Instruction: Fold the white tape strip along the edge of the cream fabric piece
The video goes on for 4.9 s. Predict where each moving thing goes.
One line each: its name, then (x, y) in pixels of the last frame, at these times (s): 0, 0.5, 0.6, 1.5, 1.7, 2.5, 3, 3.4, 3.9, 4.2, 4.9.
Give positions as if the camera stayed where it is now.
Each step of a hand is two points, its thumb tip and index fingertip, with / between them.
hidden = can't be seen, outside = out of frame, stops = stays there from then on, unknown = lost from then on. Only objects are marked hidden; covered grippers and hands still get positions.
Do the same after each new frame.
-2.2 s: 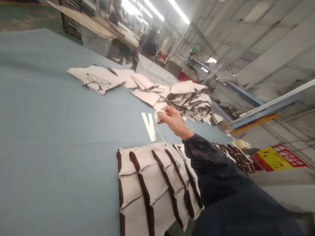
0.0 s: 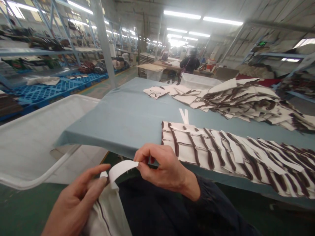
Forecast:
white tape strip: (122, 168) (129, 190) (127, 197) (120, 206) (117, 213) (112, 226) (116, 228) (125, 221) (121, 224) stops
cream fabric piece with brown lining: (107, 213) (111, 226) outside outside outside outside (97, 233) (112, 234) outside outside (112, 235)
left hand: (105, 176)/(107, 172) (126, 189)/(118, 212) (123, 194)/(109, 220) (113, 195)/(121, 189) (116, 199)/(123, 196) (93, 195)/(86, 221) (98, 207)/(95, 225) (116, 210)/(118, 220) (118, 217)/outside (118, 216)/outside (118, 215)/(118, 230)
right hand: (137, 164)/(138, 169) (132, 189)/(134, 191) (131, 194)/(136, 194) (113, 210)/(114, 200) (108, 211)/(117, 207) (106, 220)/(116, 222) (112, 222)/(120, 227) (126, 213)/(129, 222) (120, 220)/(125, 225) (121, 220)/(126, 225) (119, 219)/(128, 221)

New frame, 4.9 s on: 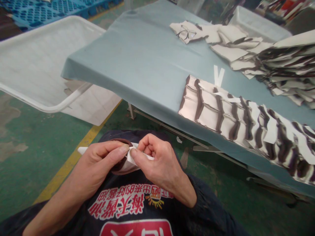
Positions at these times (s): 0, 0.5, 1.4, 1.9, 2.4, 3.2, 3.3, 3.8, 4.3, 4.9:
white tape strip: (133, 157) (132, 159) (132, 162) (132, 161) (134, 163) (144, 182) (144, 185) (146, 197) (153, 195) (152, 192)
cream fabric piece with brown lining: (123, 163) (121, 164) (122, 159) (126, 152) (125, 152) (133, 169) (133, 170) (137, 179) (145, 176) (144, 175)
left hand: (129, 149)/(128, 160) (130, 146)/(125, 161) (131, 151)/(127, 162) (127, 150)/(131, 164) (130, 149)/(133, 164) (143, 152)/(127, 168) (144, 154)/(128, 170) (140, 172)/(129, 184) unknown
right hand: (130, 152)/(139, 156) (127, 149)/(134, 154) (125, 152)/(134, 158) (127, 152)/(135, 161) (120, 154)/(137, 158) (130, 158)/(128, 150) (130, 159)/(132, 154) (136, 174)/(144, 174) (139, 183)/(147, 173) (140, 180)/(148, 171)

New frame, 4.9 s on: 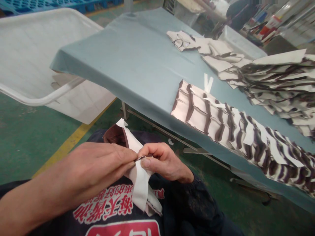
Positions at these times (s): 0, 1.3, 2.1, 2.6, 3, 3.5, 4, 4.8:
white tape strip: (141, 185) (135, 188) (129, 188) (128, 186) (126, 185) (128, 186) (126, 186) (129, 187)
cream fabric piece with brown lining: (134, 169) (125, 175) (134, 173) (136, 175) (135, 177) (135, 178) (136, 179) (138, 180)
left hand: (130, 167)/(142, 167) (128, 160)/(119, 170) (131, 163)/(125, 173) (130, 159)/(124, 170) (130, 158)/(124, 169) (135, 160)/(126, 171) (133, 163)/(124, 171) (136, 164)/(129, 169)
right hand: (130, 173)/(139, 167) (126, 164)/(134, 164) (136, 164)/(136, 159) (133, 159)/(131, 161) (128, 159)/(129, 162) (135, 156)/(135, 163) (135, 160)/(135, 164) (136, 155)/(140, 161)

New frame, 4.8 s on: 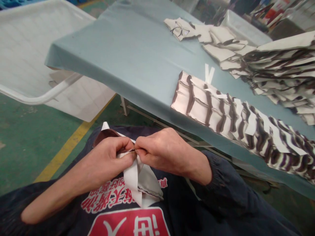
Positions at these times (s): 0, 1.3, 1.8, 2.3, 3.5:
white tape strip: (131, 178) (129, 177) (135, 179) (135, 183) (123, 187)
cream fabric piece with brown lining: (140, 172) (137, 169) (128, 166) (134, 165) (132, 175)
left hand: (137, 156)/(130, 161) (132, 152)/(126, 162) (129, 149)/(121, 170) unknown
right hand: (137, 148)/(141, 154) (134, 153)/(131, 147) (135, 163)/(140, 161) (138, 166)/(138, 165) (126, 166)/(130, 173)

